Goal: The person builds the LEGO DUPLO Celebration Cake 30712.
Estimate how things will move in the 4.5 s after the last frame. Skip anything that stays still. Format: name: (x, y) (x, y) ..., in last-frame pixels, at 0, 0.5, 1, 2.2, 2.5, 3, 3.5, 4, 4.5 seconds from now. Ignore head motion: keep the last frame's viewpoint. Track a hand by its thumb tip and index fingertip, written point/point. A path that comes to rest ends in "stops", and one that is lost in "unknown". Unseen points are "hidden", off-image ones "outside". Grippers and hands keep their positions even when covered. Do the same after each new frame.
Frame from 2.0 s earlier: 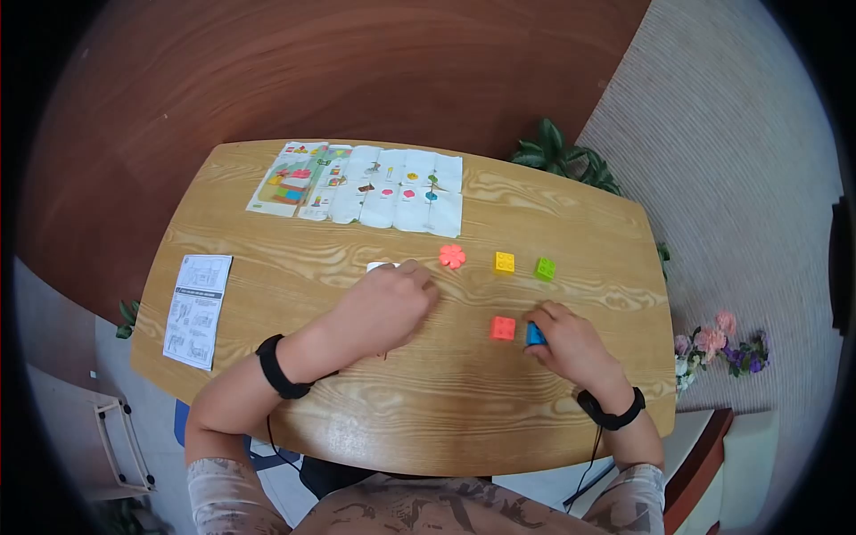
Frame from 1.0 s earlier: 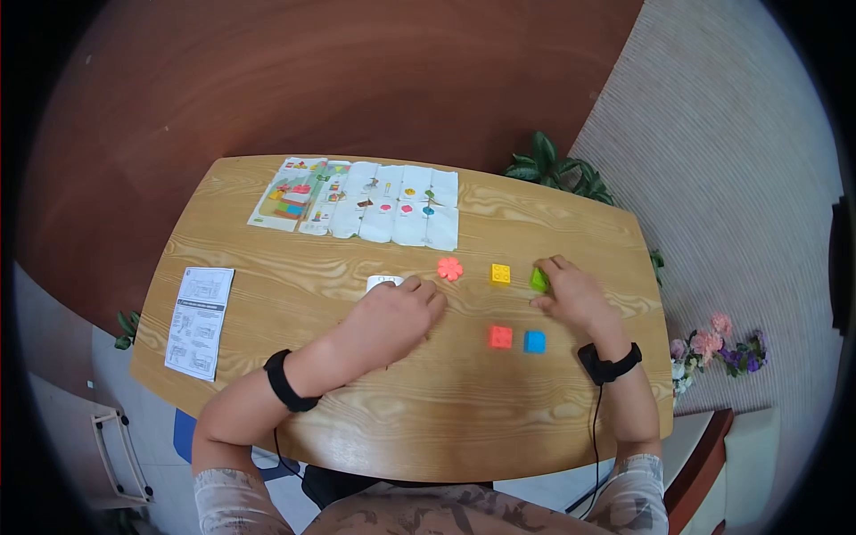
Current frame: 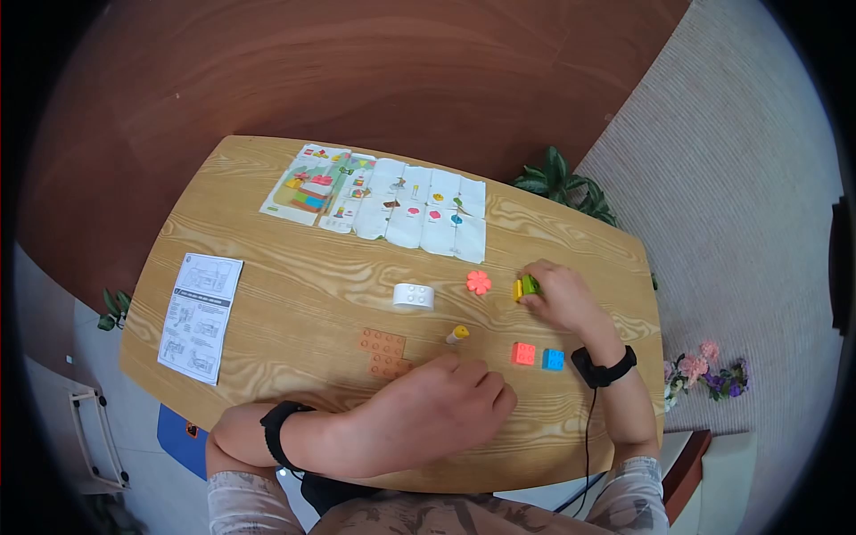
green square brick: (530, 284) (525, 285) (528, 283) (527, 355) (564, 345) (571, 353) (578, 356) (571, 465) (564, 428)
yellow square brick: (519, 290) (519, 290) (517, 286) (519, 355) (550, 346) (559, 355) (564, 356) (550, 457) (538, 415)
coral square brick: (524, 353) (524, 353) (524, 353) (516, 355) (543, 347) (554, 357) (557, 356) (531, 442) (522, 402)
blue square brick: (552, 358) (552, 358) (552, 358) (552, 358) (552, 358) (548, 360) (549, 357) (513, 426) (506, 385)
left hand: (466, 409)/(470, 403) (464, 407)/(470, 399) (464, 414)/(470, 406) (461, 408)/(468, 400) (460, 409)/(466, 400) (464, 410)/(468, 403) (473, 413)/(476, 397) (542, 482)/(542, 408) (514, 423)/(518, 333)
right hand: (524, 301)/(525, 276) (519, 303)/(521, 282) (518, 298)/(523, 278) (519, 368)/(521, 341) (547, 361)/(553, 330) (551, 371)/(560, 343) (554, 370)/(566, 347) (527, 442)/(525, 443) (522, 405)/(528, 392)

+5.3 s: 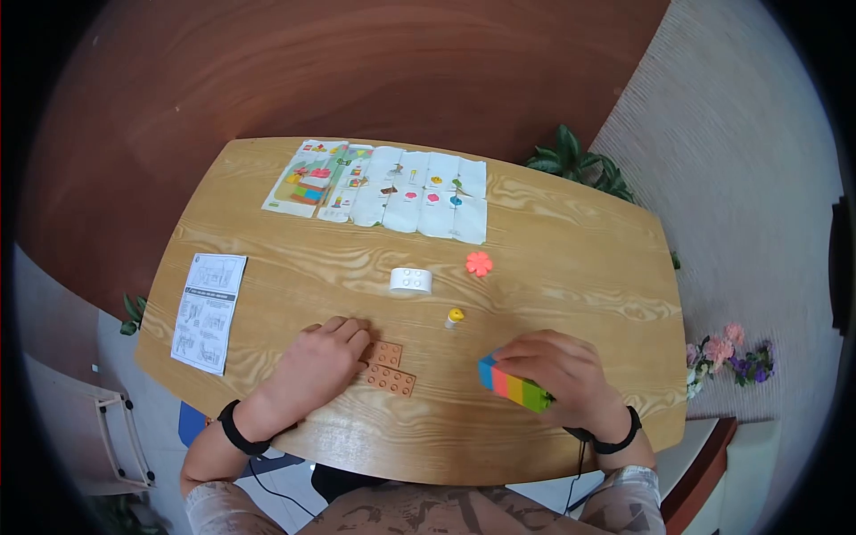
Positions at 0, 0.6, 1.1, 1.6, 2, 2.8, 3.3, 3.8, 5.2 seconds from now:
green square brick: (535, 397) (554, 411) (560, 413) (568, 423) (549, 424) (563, 346) (529, 339) hidden (535, 339)
yellow square brick: (516, 389) (535, 404) (545, 401) (549, 411) (534, 409) (547, 343) (519, 342) hidden (524, 345)
coral square brick: (500, 381) (514, 396) (527, 388) (528, 397) (517, 393) (536, 340) (514, 344) hidden (518, 350)
blue square brick: (487, 372) (499, 384) (516, 373) (514, 383) (510, 376) (530, 339) (511, 347) hidden (512, 355)
brown flat plate: (384, 353) (439, 368) (489, 367) (494, 360) (492, 374) (519, 339) (505, 346) hidden (505, 347)
brown flat plate: (392, 380) (392, 380) (392, 380) (392, 380) (392, 380) (392, 380) (392, 380) (413, 371) (421, 356)
toy candle with yellow flame: (455, 317) (455, 317) (455, 317) (455, 317) (455, 317) (455, 317) (455, 317) (455, 317) (537, 327)
left hand: (357, 367)/(364, 342) (416, 389)/(431, 348) (486, 386)/(506, 341) (486, 378)/(515, 334) (489, 396)/(525, 338) (456, 391)/(460, 310) (392, 392)/(401, 339) (398, 388)/(407, 368) (408, 376)/(412, 345)
right hand: (514, 382)/(505, 365) (518, 402)/(520, 378) (530, 396)/(538, 364) (534, 404)/(532, 378) (525, 392)/(530, 372) (533, 358)/(540, 323) (516, 364)/(521, 326) (465, 370)/(451, 294) (542, 337)/(544, 329)

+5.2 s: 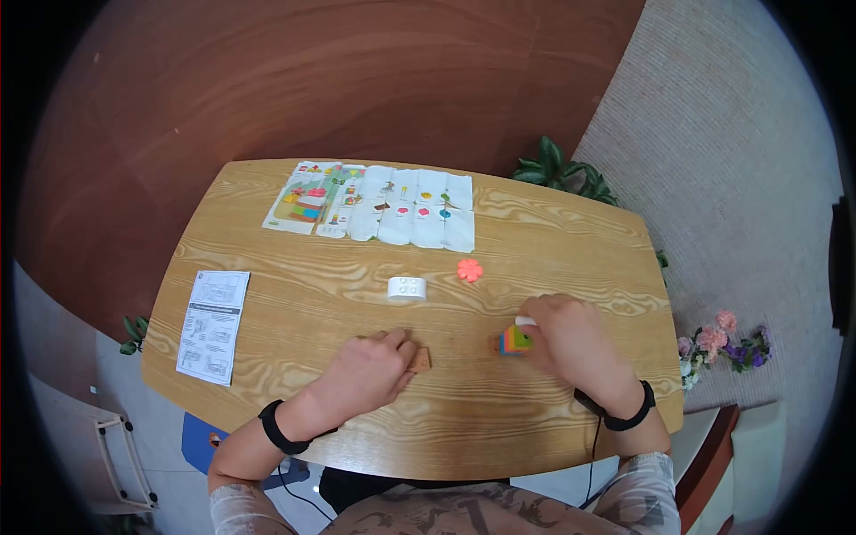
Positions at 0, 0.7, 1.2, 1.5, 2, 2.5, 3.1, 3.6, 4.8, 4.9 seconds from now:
brown flat plate: (420, 360) (434, 363) stops
toy candle with yellow flame: (526, 321) (538, 334) (543, 332) (549, 334) (545, 334) (537, 333) (539, 337) (532, 345) (527, 330) (527, 327)
left hand: (409, 375)/(412, 346) (424, 377)/(422, 352) stops
right hand: (531, 330)/(533, 322) (538, 340)/(548, 334) (543, 339)/(548, 331) (547, 341)/(549, 329) (547, 343)/(553, 328) (538, 343)/(545, 331) (537, 344)/(545, 338) (531, 353)/(538, 344) (530, 344)/(540, 327) (529, 341)/(540, 324)

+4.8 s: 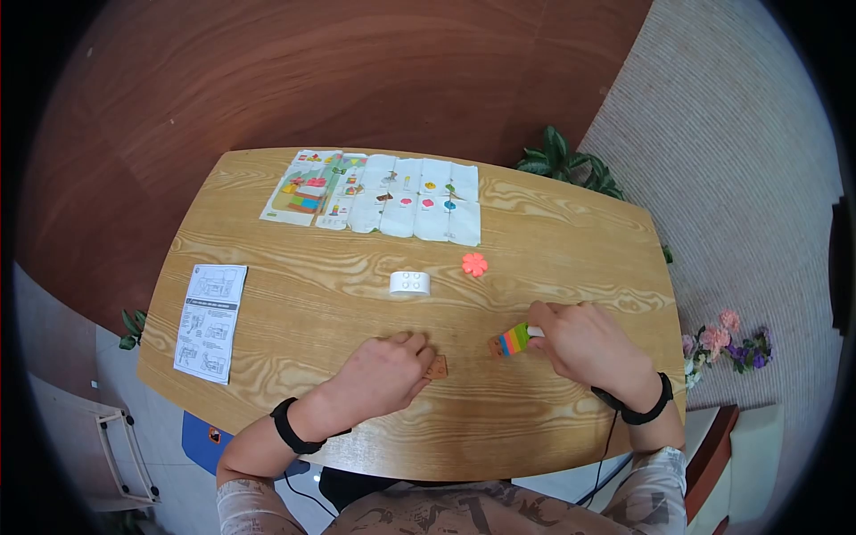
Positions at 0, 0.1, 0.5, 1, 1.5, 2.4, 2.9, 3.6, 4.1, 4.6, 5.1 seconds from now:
right hand: (538, 345)/(549, 328) (537, 342)/(549, 324) (535, 346)/(543, 328) (532, 346)/(536, 323) (530, 334)/(540, 320) (524, 340)/(539, 321) (514, 346)/(530, 321) (527, 334)/(538, 321) (528, 332)/(539, 319) (535, 330)/(542, 321) (533, 326)/(551, 318)

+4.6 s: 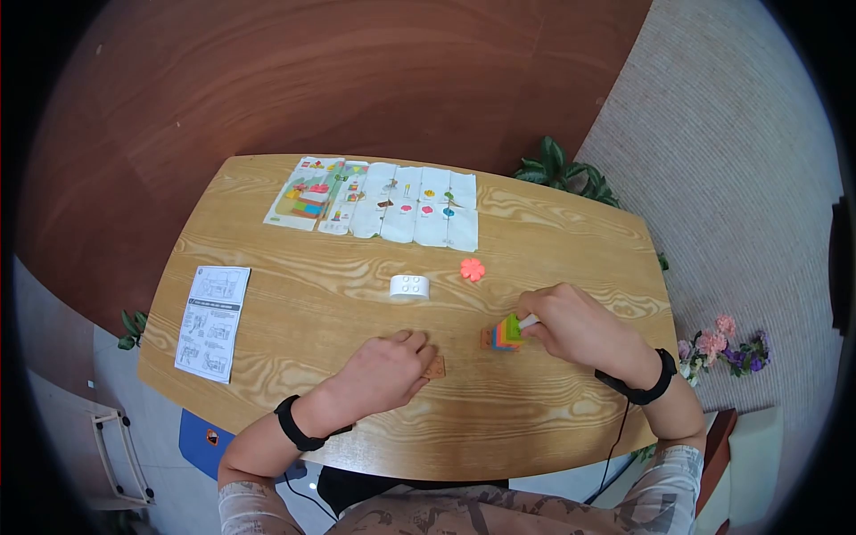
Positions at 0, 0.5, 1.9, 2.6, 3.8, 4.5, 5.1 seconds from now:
brown flat plate: (435, 366) (436, 366) (430, 369) (429, 370) (410, 344) hidden hidden
toy candle with yellow flame: (528, 321) (529, 315) (555, 288) stops
white rounded brick: (409, 286) (409, 286) (409, 286) (406, 288) (439, 336) stops
left hand: (424, 377)/(425, 358) (425, 377)/(426, 356) (418, 378)/(422, 358) (418, 380)/(422, 358) (437, 361)/(422, 316) (427, 358)/(427, 323) (427, 362)/(428, 321)
right hand: (530, 330)/(538, 321) (529, 327)/(546, 319) (420, 297)/(427, 242) (406, 312)/(394, 271) (448, 355)/(437, 321) (443, 358)/(439, 317) (441, 362)/(444, 319)

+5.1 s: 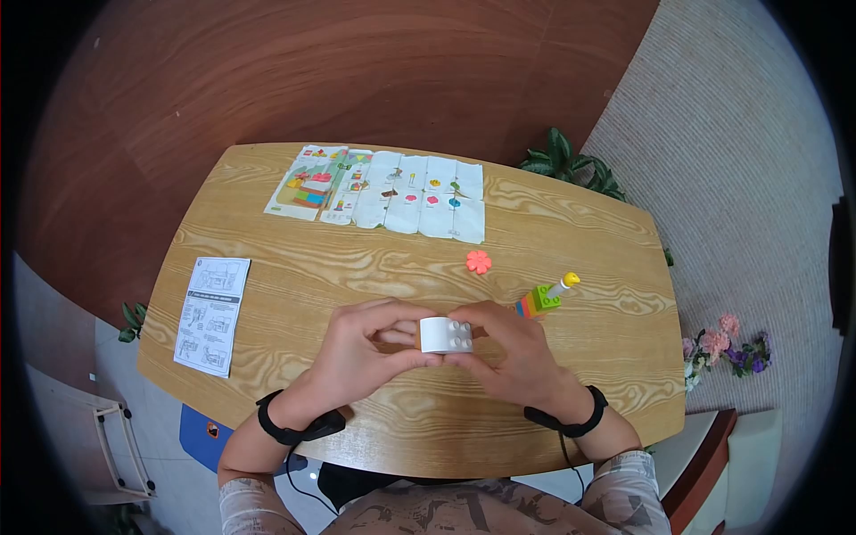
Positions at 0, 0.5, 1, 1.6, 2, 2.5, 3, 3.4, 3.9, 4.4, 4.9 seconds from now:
brown flat plate: hidden (421, 336) (433, 350) (444, 361) (480, 360) (469, 378) (468, 367) hidden hidden hidden hidden
white rounded brick: (445, 336) (445, 338) (456, 353) (466, 357) (502, 357) (491, 373) (491, 367) (505, 343) (528, 328) (530, 332) (530, 338)
coral flower piece: (477, 262) (477, 262) (477, 262) (477, 262) (477, 262) (477, 262) (459, 271) (474, 326) (488, 322) (493, 330) (497, 337)
left hand: (432, 360)/(433, 316) (434, 359)/(435, 317) (444, 371)/(448, 331) (459, 388)/(460, 339) (448, 334)/(441, 242) (478, 325)/(487, 254) (463, 278)/(464, 263) (487, 335)/(503, 314) (485, 329)/(510, 306) (494, 338)/(510, 314) (497, 349)/(515, 327)
right hand: (447, 360)/(450, 315) (441, 365)/(452, 324) (443, 370)/(444, 332) (451, 378)/(460, 343) (494, 372)/(498, 343) (489, 385)/(495, 357) (480, 392)/(495, 355) (480, 366)/(504, 323) (486, 353)/(515, 309) (484, 361)/(513, 309) (481, 368)/(510, 316)

